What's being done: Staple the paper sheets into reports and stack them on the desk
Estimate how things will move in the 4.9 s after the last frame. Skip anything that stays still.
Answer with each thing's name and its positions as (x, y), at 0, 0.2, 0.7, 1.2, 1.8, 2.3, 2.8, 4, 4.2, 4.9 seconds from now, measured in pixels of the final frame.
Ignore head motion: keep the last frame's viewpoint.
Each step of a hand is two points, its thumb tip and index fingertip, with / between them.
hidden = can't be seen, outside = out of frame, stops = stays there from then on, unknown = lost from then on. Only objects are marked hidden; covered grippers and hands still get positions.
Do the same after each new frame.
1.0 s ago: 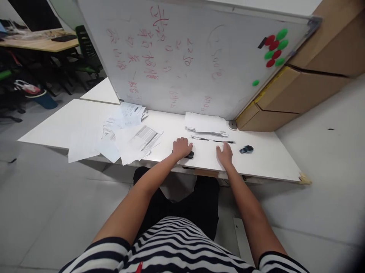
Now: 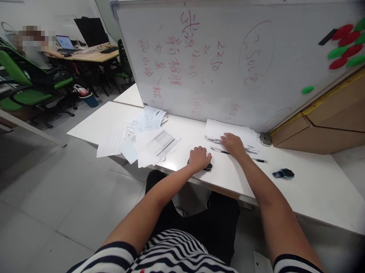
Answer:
paper sheets with printed form: (161, 144) (161, 144) (161, 144) (161, 144) (162, 145) (160, 140) (160, 140) (182, 161) stops
left hand: (209, 154)/(205, 153) (209, 153)/(205, 152) (209, 153)/(205, 155) (173, 145)/(177, 145) (170, 152)/(161, 144) (163, 147)/(161, 150) (164, 149)/(165, 148) (177, 174)/(176, 169) (177, 174)/(176, 169) (175, 171)/(176, 171)
right hand: (221, 141)/(219, 138) (219, 141)/(219, 133) (219, 161)/(221, 153) (218, 161)/(221, 153) (218, 161)/(221, 153) (219, 161)/(222, 153) (220, 161)/(221, 153) (179, 174)/(177, 170) (180, 174)/(177, 171) (180, 172)/(179, 174)

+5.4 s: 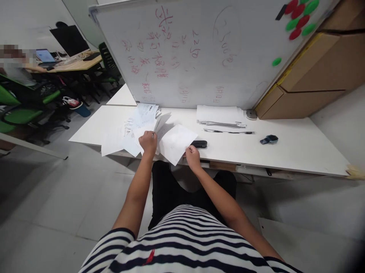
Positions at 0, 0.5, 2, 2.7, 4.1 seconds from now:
paper sheets with printed form: (175, 142) (190, 147) (200, 141) (208, 148) (216, 162)
left hand: (155, 134)/(156, 135) (182, 153)/(182, 153) (188, 143)/(188, 142) (197, 152)/(198, 150) (208, 134)/(203, 129)
right hand: (186, 149)/(186, 152) (196, 157)/(197, 161) (215, 147)/(215, 143) (215, 157)/(216, 154) (232, 169)/(230, 167)

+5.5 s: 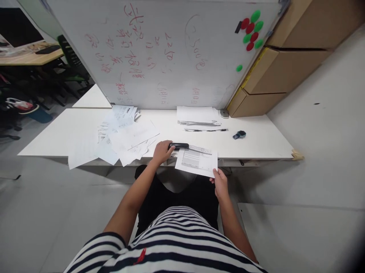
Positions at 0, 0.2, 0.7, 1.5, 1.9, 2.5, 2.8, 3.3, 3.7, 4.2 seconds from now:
black stapler: (179, 146) (178, 145) (178, 145) (177, 145) (174, 141) stops
paper sheets with printed form: (197, 161) (196, 161) (195, 160) (199, 159) (212, 155) (205, 157) (202, 159) stops
right hand: (213, 168)/(211, 169) (213, 167)/(210, 169) (211, 167)/(208, 168) (213, 167)/(212, 168) (230, 167)/(228, 166) (220, 165)/(217, 168) (217, 166)/(215, 167) stops

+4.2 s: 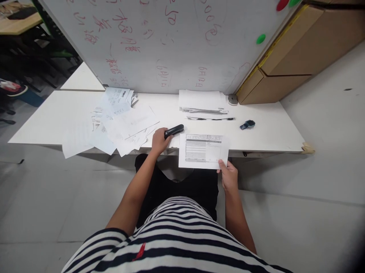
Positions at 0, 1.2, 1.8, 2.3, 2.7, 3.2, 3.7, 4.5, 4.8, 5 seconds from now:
paper sheets with printed form: (204, 150) (200, 101) stops
plain white paper sheets: (139, 124) (139, 124) (139, 124) (139, 124) (139, 122) (133, 119) (131, 119) (133, 119) (132, 117) (130, 116)
left hand: (171, 136)/(168, 130) (167, 133)/(164, 123) (170, 134)/(166, 124) (160, 128)/(156, 120) (149, 127)/(141, 122) (142, 127)/(144, 130) (139, 127)/(141, 130) (139, 127)/(140, 131) (138, 127)/(140, 132) (138, 124)/(139, 128)
right hand: (220, 160)/(217, 161) (205, 124)/(209, 117) (205, 124)/(209, 119) stops

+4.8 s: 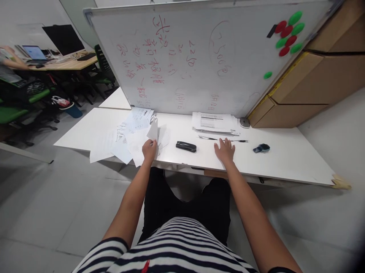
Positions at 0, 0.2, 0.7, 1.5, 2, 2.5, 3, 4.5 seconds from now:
plain white paper sheets: (151, 132) (150, 131) (162, 135) (198, 154) (206, 167) (205, 178) (197, 152) (194, 150)
left hand: (155, 140)/(155, 145) (155, 138)/(155, 142) (165, 141)/(165, 143) (200, 171)/(204, 168) (205, 186)/(208, 184) (181, 165)/(179, 160) (180, 151)/(181, 149) (180, 152)/(180, 148)
right hand: (216, 143)/(220, 139) (216, 143)/(220, 139) (217, 144)/(220, 140) (231, 155)/(228, 149) (220, 172)/(216, 170) (220, 179)/(217, 178) (213, 160)/(211, 156) (206, 156)/(207, 151)

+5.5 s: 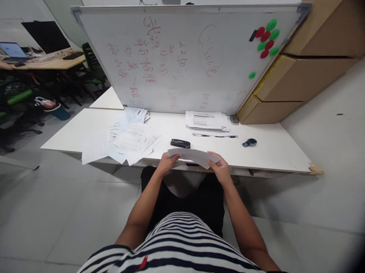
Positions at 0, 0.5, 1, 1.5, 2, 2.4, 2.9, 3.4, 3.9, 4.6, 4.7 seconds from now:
black stapler: (180, 143) (180, 143) (180, 143) (182, 143) (182, 143) (185, 145) (182, 143) (188, 144) (180, 142) stops
plain white paper sheets: (192, 156) (190, 145) (202, 153) (208, 164) (199, 161) (198, 160) (199, 158) (198, 159) (199, 162) (205, 165) (205, 167)
left hand: (181, 154)/(181, 153) (182, 148)/(181, 145) (184, 147)/(186, 145) (184, 146)/(181, 141) (183, 147)/(181, 141) (190, 133)/(187, 131) (194, 138)/(191, 131) (192, 133)/(190, 129) (178, 144)/(175, 140) stops
right hand: (208, 159)/(208, 153) (202, 152)/(201, 150) (211, 161)/(211, 160) (217, 171)/(218, 171) (208, 167)/(208, 167) (208, 166)/(206, 168) (209, 161)/(208, 161) (208, 165)/(208, 163) (211, 168)/(210, 166) (218, 172)/(217, 171) (218, 172)/(217, 171)

